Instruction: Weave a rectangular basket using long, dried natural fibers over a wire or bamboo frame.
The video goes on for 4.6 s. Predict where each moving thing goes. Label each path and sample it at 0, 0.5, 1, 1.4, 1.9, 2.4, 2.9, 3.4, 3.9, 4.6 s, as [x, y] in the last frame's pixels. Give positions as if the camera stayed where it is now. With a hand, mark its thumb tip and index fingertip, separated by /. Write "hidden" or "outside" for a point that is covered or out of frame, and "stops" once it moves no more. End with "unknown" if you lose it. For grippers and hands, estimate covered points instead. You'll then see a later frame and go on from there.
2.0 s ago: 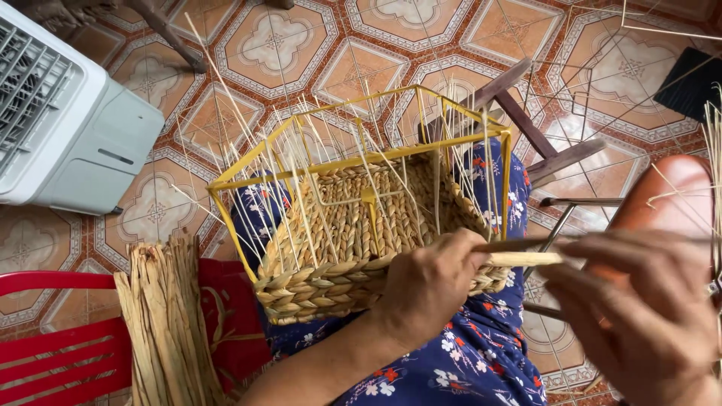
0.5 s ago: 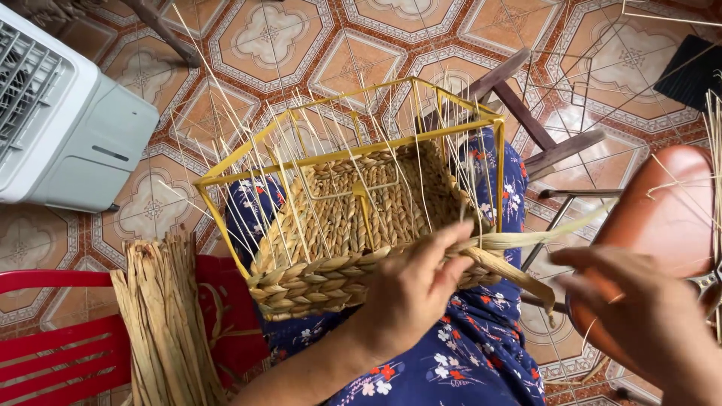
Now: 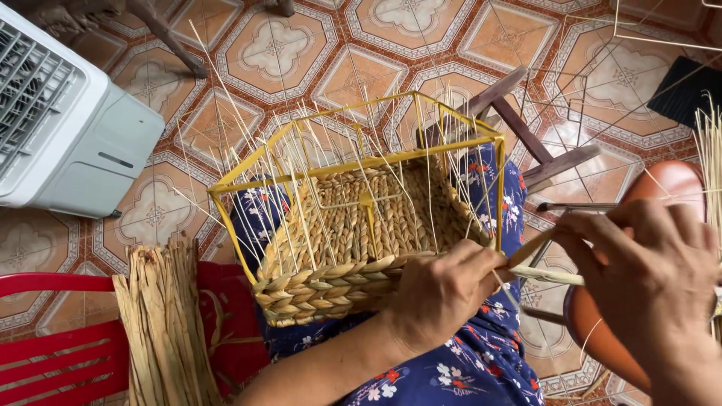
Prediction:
woven basket with yellow wire frame: [361, 220] [363, 220] [352, 227] [361, 228] [360, 223] [357, 226] [340, 216] [319, 175] [395, 201] [377, 195]
tan dried fiber strand: [530, 248] [481, 168] [477, 96] [515, 180] [548, 246] [537, 223] [523, 194] [440, 97] [347, 331] [310, 329]
greenish dried fiber strand: [551, 275] [615, 289] [517, 289] [526, 293] [542, 302] [526, 249] [451, 204] [298, 113] [299, 199] [299, 236]
left hand: [503, 278]/[499, 261] [500, 281]/[485, 276] [489, 248]/[481, 244] [482, 245]/[482, 235] [485, 263]/[492, 250] [498, 256]/[504, 237] [497, 176]/[484, 170] [185, 145]/[136, 149] [230, 230]/[234, 211] [231, 251]/[239, 235]
right hand: [553, 240]/[565, 222] [486, 237]/[480, 216] [498, 210]/[486, 184] [556, 232]/[558, 224] [606, 237]/[589, 236] [555, 248]/[548, 229] [533, 237]/[532, 224] [549, 176]/[543, 156] [541, 217]/[535, 191] [515, 223]/[514, 195]

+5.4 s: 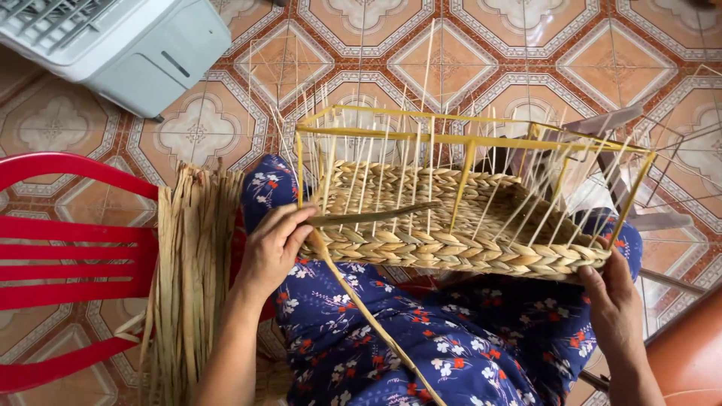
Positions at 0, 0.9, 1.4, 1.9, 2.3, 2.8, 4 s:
greenish dried fiber strand: [375, 214] [347, 248] [347, 288] [346, 284] [344, 280] [343, 262] [341, 216]
left hand: [309, 225]/[312, 206] [299, 229]/[305, 227] [298, 246]/[305, 242] [299, 241]/[305, 239] [301, 238]/[306, 236] [300, 234]/[304, 231] [302, 228]/[307, 225]
right hand: [587, 268]/[595, 241] [437, 271]/[440, 263] [432, 267]/[434, 257] [441, 283]/[441, 271] [433, 281]/[432, 265] [430, 280]/[426, 261] [534, 263]/[545, 241]

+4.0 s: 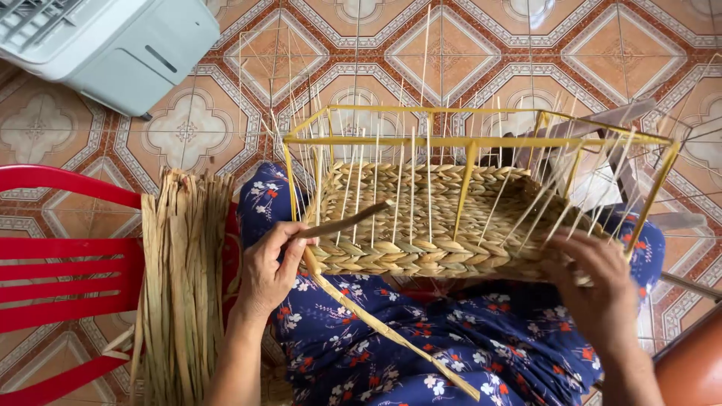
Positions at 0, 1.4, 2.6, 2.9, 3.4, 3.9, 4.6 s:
woven basket with yellow wire frame: [468, 203] [434, 203] [459, 190] [462, 196] [466, 195] [454, 195] [448, 201]
tan dried fiber strand: [389, 333] [306, 282] [377, 309] [380, 310] [389, 315] [381, 310] [381, 313]
greenish dried fiber strand: [344, 221] [306, 239] [345, 210] [342, 204] [362, 219] [317, 165] [360, 231]
dark wooden stool: [626, 169] [655, 172] [536, 170] stops
left hand: [304, 235]/[309, 231] [282, 236]/[287, 231] [299, 217]/[303, 214] [297, 214]/[302, 212] [307, 221]/[311, 212] [302, 218]/[305, 211] [317, 212]/[323, 214]
right hand: [546, 265]/[556, 242] [620, 228]/[603, 227] [617, 214]/[603, 197] [615, 210]/[599, 197] [648, 215]/[647, 191] [334, 210]/[333, 205] [377, 260]/[382, 243]

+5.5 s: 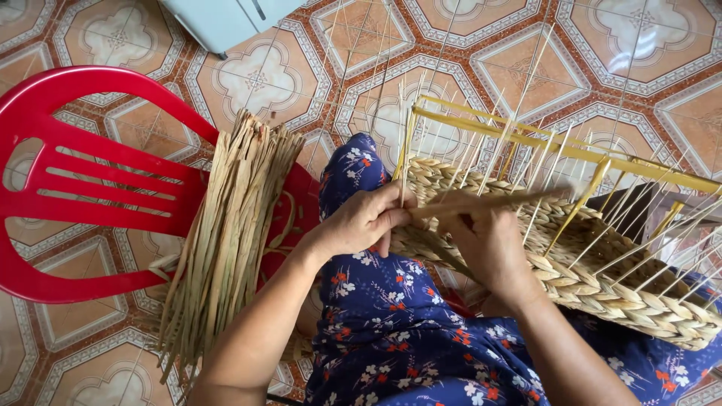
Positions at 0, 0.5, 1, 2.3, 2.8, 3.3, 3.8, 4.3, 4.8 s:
woven basket with yellow wire frame: [558, 226] [556, 225] [560, 229] [575, 227] [558, 238] [557, 220] [564, 224] stops
tan dried fiber strand: [485, 203] [459, 236] [455, 246] [441, 253] [468, 302] [452, 262] [522, 190] [470, 228] [490, 247]
greenish dried fiber strand: [440, 248] [454, 256] [451, 263] hidden [461, 252] [477, 240] [466, 245] [466, 256] [472, 258]
left hand: [408, 213]/[410, 208] [424, 212]/[425, 209] [423, 212]/[427, 213] [435, 222]/[434, 217] [431, 243]/[438, 241] [453, 215]/[446, 208] [451, 222]/[440, 223] [451, 225]/[452, 227] [462, 216]/[457, 217]
right hand: [443, 216]/[439, 199] [490, 243]/[495, 213] [493, 272]/[498, 254] [445, 242]/[448, 220] [483, 263]/[493, 255] [473, 291]/[484, 277] [485, 238]/[487, 220] [493, 248]/[493, 230] [527, 265]/[537, 257]

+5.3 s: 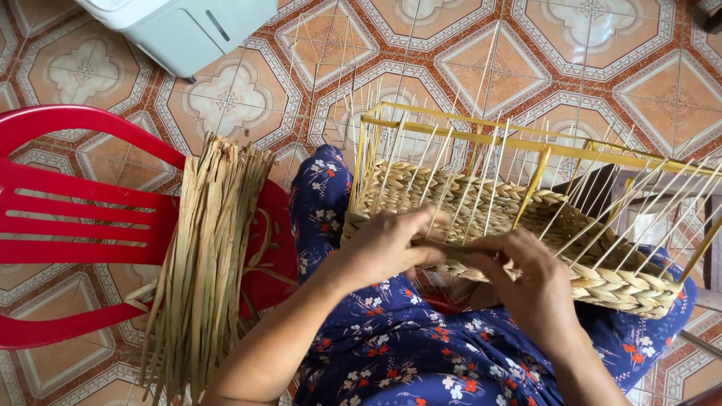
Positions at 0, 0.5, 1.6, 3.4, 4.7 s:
woven basket with yellow wire frame: [525, 220] [522, 222] [489, 214] [523, 219] [527, 219]
tan dried fiber strand: hidden hidden [476, 267] [497, 283] [484, 253]
greenish dried fiber strand: [451, 247] [451, 224] hidden hidden hidden
left hand: [441, 260]/[445, 219] [439, 231]/[438, 227] [230, 215]/[217, 211] [450, 237]/[447, 229] [467, 251]/[467, 243]
right hand: [478, 260]/[475, 242] [446, 247]/[445, 233] [555, 272]/[553, 270] unknown

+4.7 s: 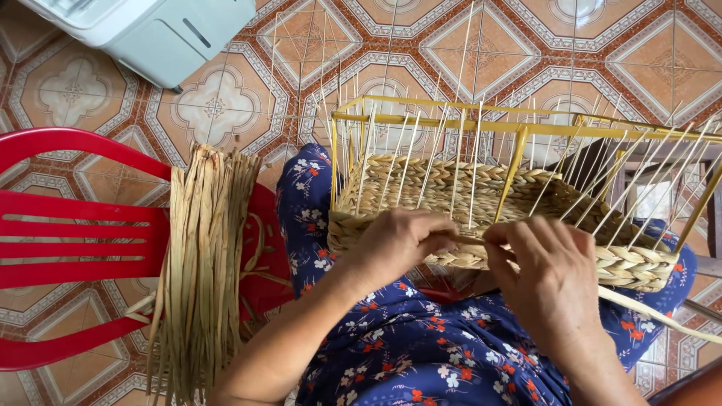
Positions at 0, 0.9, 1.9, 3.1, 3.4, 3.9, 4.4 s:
tan dried fiber strand: [472, 240] [488, 233] hidden [487, 264] [485, 263] [489, 259] [498, 218]
long pale dried fiber strand: [654, 315] [505, 271] [649, 244] [688, 237] [687, 221] [715, 315] [677, 351]
left hand: [451, 240]/[451, 233] [455, 226]/[462, 221] [469, 227]/[463, 223] [472, 213]/[479, 220] [471, 202]/[472, 220] [442, 204]/[443, 192] [484, 231]/[479, 226]
right hand: [486, 252]/[495, 246] [506, 240]/[518, 223] [481, 247]/[482, 229] [531, 242]/[535, 216] [538, 236]/[516, 224] [549, 273]/[549, 251] [504, 207]/[515, 190]

